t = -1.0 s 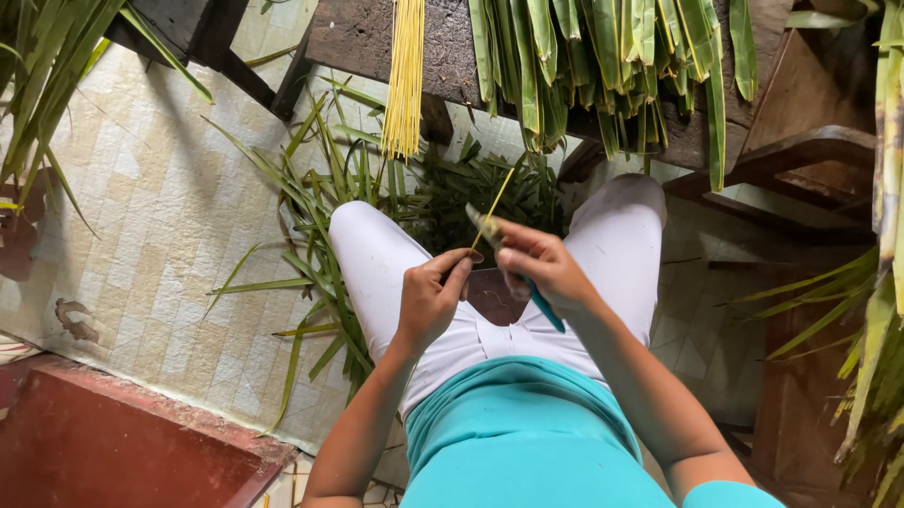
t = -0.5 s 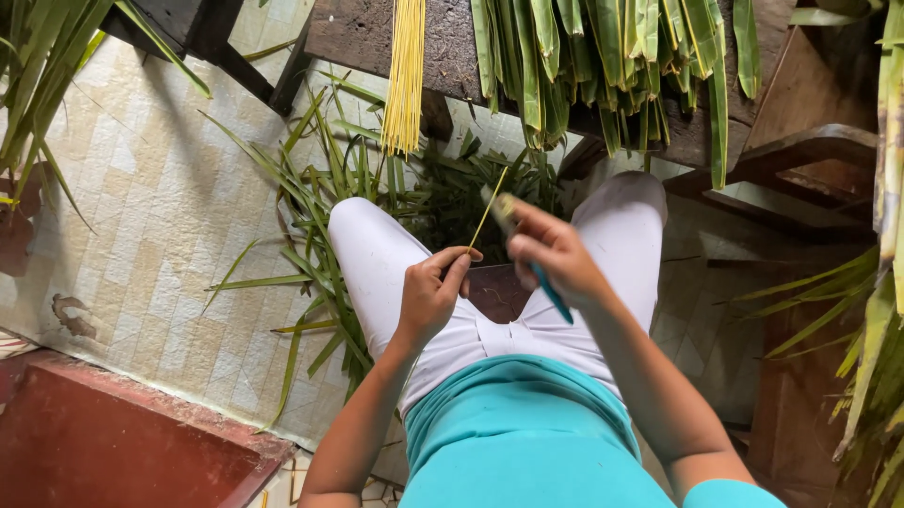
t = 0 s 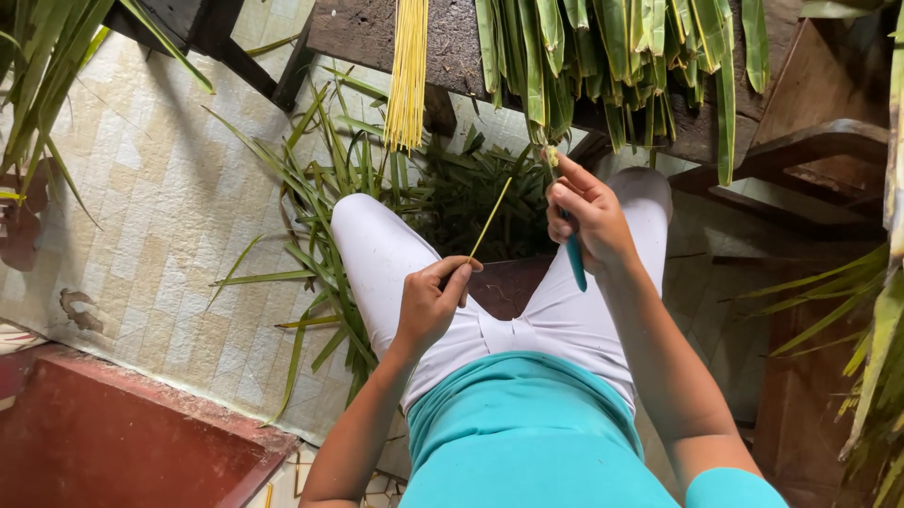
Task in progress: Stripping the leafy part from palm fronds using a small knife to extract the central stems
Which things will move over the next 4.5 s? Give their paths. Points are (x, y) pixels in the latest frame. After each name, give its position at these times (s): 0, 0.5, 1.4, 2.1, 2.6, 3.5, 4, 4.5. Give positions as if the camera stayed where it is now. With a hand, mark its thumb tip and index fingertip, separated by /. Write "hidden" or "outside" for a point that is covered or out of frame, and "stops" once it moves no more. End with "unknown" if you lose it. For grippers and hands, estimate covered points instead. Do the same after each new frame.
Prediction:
small knife with teal handle: (566, 226) (545, 242) (511, 285) (517, 276) (541, 238) (525, 264) (520, 271) (532, 260)
thin yellow palm stem: (486, 226) (500, 219) (502, 208) (503, 209) (500, 225) (498, 224) (494, 230) (457, 262)
left hand: (468, 267)/(480, 268) (472, 278)/(483, 275) (467, 272)/(482, 273) (467, 277)/(477, 274) (481, 264)/(492, 253) (475, 264)/(489, 261) (473, 266)/(482, 258) (443, 266)/(460, 256)
right hand: (551, 192)/(546, 154) (531, 217)/(523, 183) (499, 269)/(491, 232) (507, 256)/(499, 221) (533, 220)/(529, 184) (517, 247)/(509, 212) (514, 250)/(508, 213) (503, 257)/(506, 217)

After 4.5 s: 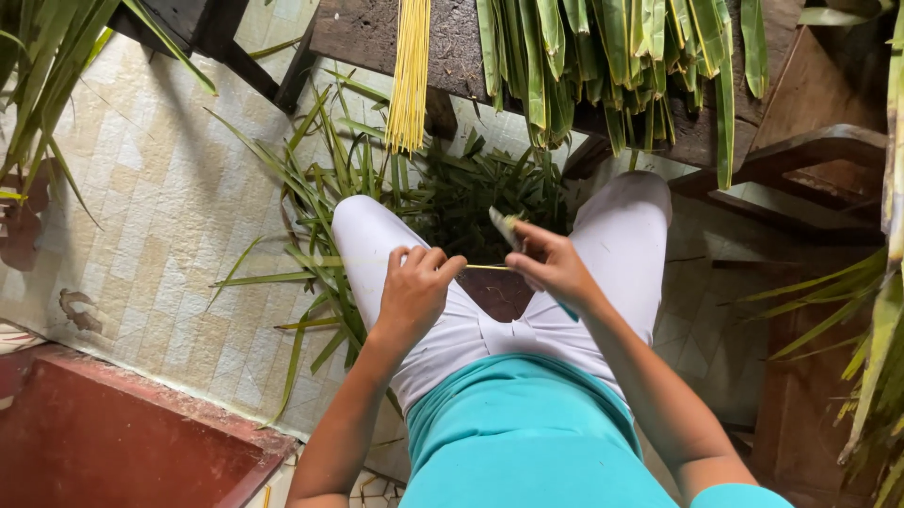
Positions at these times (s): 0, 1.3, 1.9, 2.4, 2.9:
small knife with teal handle: (534, 264) (494, 249) (503, 238) (501, 247) (506, 238)
thin yellow palm stem: (459, 265) (399, 44) hidden hidden hidden
left hand: (445, 269)/(463, 259) (404, 87)/(403, 62) (505, 199)/(482, 160) (500, 119)/(495, 94) (525, 82)/(516, 61)
right hand: (505, 261)/(508, 220) (486, 224)/(485, 210) (500, 217)/(493, 209) (499, 224)/(492, 218) (504, 216)/(496, 211)

